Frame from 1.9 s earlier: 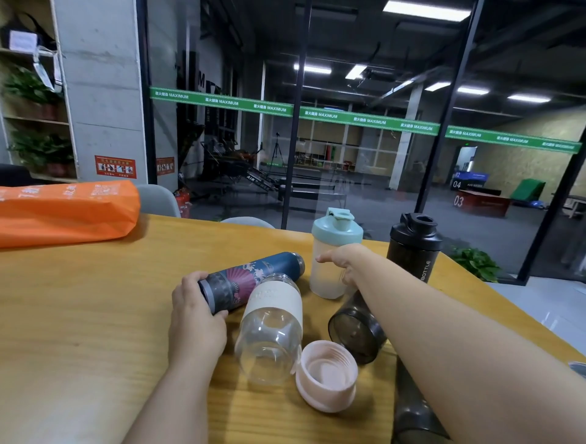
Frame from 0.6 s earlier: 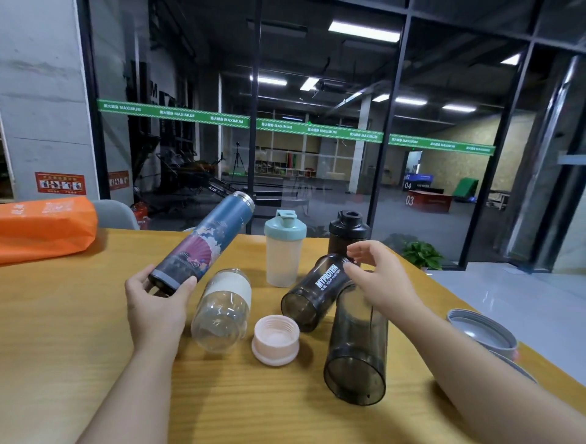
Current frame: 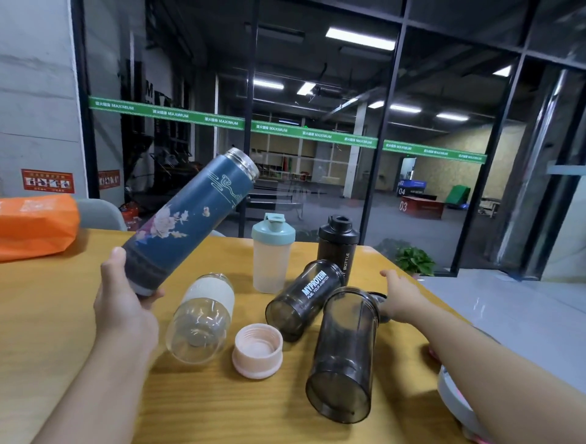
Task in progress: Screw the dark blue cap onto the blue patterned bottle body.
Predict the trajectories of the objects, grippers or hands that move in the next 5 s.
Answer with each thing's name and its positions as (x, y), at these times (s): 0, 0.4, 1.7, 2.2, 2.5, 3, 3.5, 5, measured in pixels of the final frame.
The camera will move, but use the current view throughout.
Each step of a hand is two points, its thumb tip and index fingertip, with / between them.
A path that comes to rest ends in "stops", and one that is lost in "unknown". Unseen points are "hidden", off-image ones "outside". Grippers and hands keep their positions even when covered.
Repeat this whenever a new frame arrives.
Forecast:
blue patterned bottle body: (188, 222) (220, 253) (214, 249) (225, 257) (227, 258) stops
dark blue cap: (379, 307) (377, 302) (324, 220) (320, 239) (320, 238) (321, 236) (317, 243) (312, 246)
left hand: (119, 246)/(136, 249) (144, 249)/(153, 247) (136, 247)/(148, 244) (147, 247)/(165, 248) (149, 246)/(171, 247) (150, 243)/(168, 245) (152, 243)/(170, 246) (160, 239)/(169, 244)
right hand: (370, 308)/(383, 272) (363, 316)/(379, 283) (315, 226)/(326, 212) (321, 258)/(314, 219) (324, 259)/(314, 217) (324, 261)/(312, 214) (314, 240)/(306, 222) (311, 254)/(301, 229)

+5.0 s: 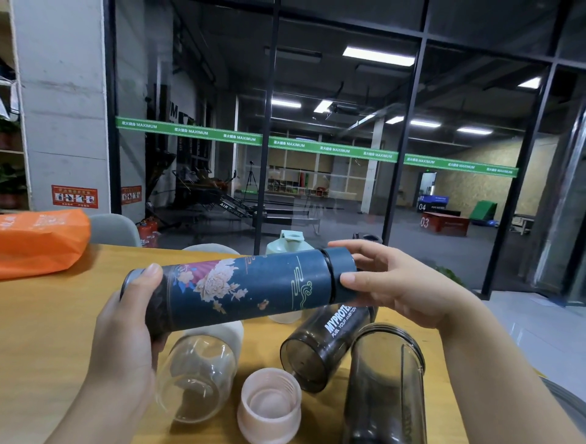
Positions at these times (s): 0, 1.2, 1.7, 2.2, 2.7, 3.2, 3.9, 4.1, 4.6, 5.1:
dark blue cap: (342, 275) (344, 281) (342, 279) (350, 287) (341, 279) (344, 278) (347, 281) (345, 275) (343, 272) (347, 277)
left hand: (154, 262)/(164, 269) (159, 267)/(176, 276) (156, 266)/(173, 274) (158, 265)/(172, 274) (151, 264)/(165, 273) (151, 265)/(165, 273) (152, 263)/(166, 269) (155, 264)/(166, 272) (149, 263)/(161, 274) (151, 263)/(159, 267)
right hand: (340, 284)/(326, 251) (338, 250)/(325, 286) (342, 301)/(323, 254) (338, 257)/(328, 294) (341, 302)/(325, 236) (342, 289)/(319, 257) (331, 247)/(314, 273) (324, 298)/(315, 240) (332, 298)/(316, 252) (327, 246)/(319, 280)

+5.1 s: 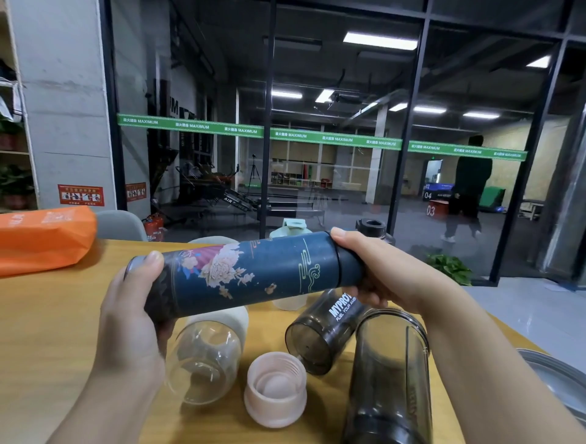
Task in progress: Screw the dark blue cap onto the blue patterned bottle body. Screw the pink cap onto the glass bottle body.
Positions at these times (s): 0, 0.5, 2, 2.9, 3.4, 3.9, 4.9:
blue patterned bottle body: (242, 276) (249, 267) (234, 223) (243, 249) stops
dark blue cap: (349, 259) (353, 247) (272, 164) (258, 196) (242, 195) stops
glass bottle body with pale sleeve: (208, 353) (208, 353) (208, 353) (208, 353) (208, 353) (208, 353) (216, 343)
left hand: (154, 250)/(162, 254) (169, 244)/(179, 246) (139, 303)/(177, 295) (160, 283)/(183, 295) (162, 281)/(182, 294) (166, 285)/(181, 297) (247, 334)/(202, 304)
right hand: (328, 229)/(321, 264) (331, 214)/(329, 261) (246, 172)/(277, 160) (236, 196)/(271, 186) (221, 196)/(250, 199) (239, 200)/(267, 193) (378, 269)/(362, 286)

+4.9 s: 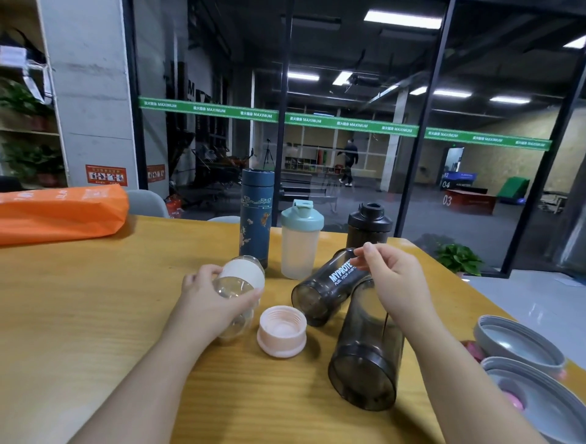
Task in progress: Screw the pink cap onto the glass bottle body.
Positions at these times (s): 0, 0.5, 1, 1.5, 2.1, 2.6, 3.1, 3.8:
glass bottle body with pale sleeve: (235, 295) (233, 291) (230, 285) (212, 274) (252, 275) (265, 278) (284, 287) (282, 288)
pink cap: (282, 330) (282, 330) (282, 330) (273, 328) (354, 243) (370, 249) (361, 255) (351, 268)
left hand: (260, 289)/(223, 266) (216, 279)/(203, 270) (233, 305)/(197, 266) (219, 276)/(181, 264) (235, 274)/(237, 266) (242, 276)/(252, 263) (261, 295)/(270, 269) (259, 291)/(271, 270)
right hand: (367, 241)/(353, 254) (353, 250)/(342, 257) (283, 337)/(264, 287) (276, 346)/(251, 297) (339, 251)/(365, 228) (348, 252)/(376, 226) (355, 263)/(356, 229) (350, 287)/(351, 228)

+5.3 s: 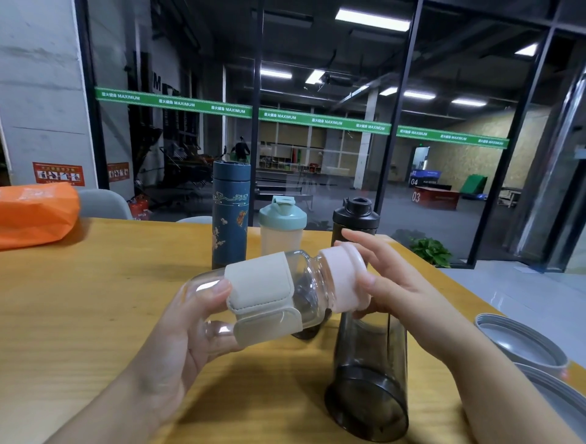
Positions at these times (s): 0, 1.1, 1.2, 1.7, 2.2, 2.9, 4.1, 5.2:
left hand: (226, 303)/(246, 276) (226, 294)/(241, 273) (224, 291)/(241, 269) (230, 301)/(244, 274) (225, 301)/(246, 275) (222, 293)/(241, 272) (223, 301)/(244, 275) (222, 291)/(241, 275)
right hand: (362, 279)/(341, 230) (356, 278)/(340, 224) (347, 296)/(334, 227) (358, 275)/(336, 243) (349, 299)/(332, 235) (352, 301)/(335, 231) (357, 272)/(331, 236) (342, 296)/(358, 203)

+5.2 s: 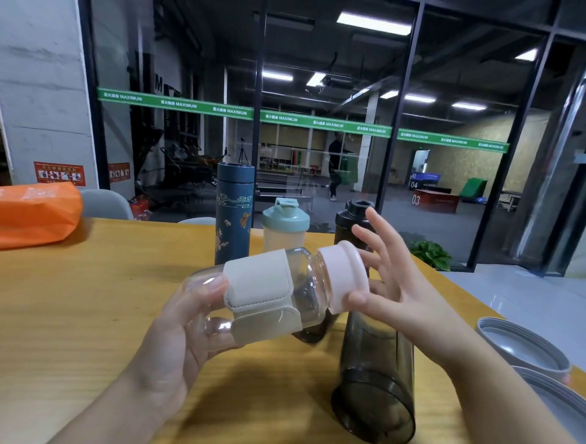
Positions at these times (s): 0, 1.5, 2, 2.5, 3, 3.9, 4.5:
left hand: (229, 292)/(247, 277) (233, 305)/(244, 277) (224, 298)/(244, 275) (234, 312)/(247, 276) (238, 313)/(245, 274) (225, 286)/(241, 272) (223, 292)/(241, 269)
right hand: (349, 298)/(364, 206) (355, 310)/(339, 235) (361, 283)/(337, 242) (349, 300)/(334, 250) (356, 290)/(342, 224) (332, 319)/(337, 226) (357, 282)/(331, 250)

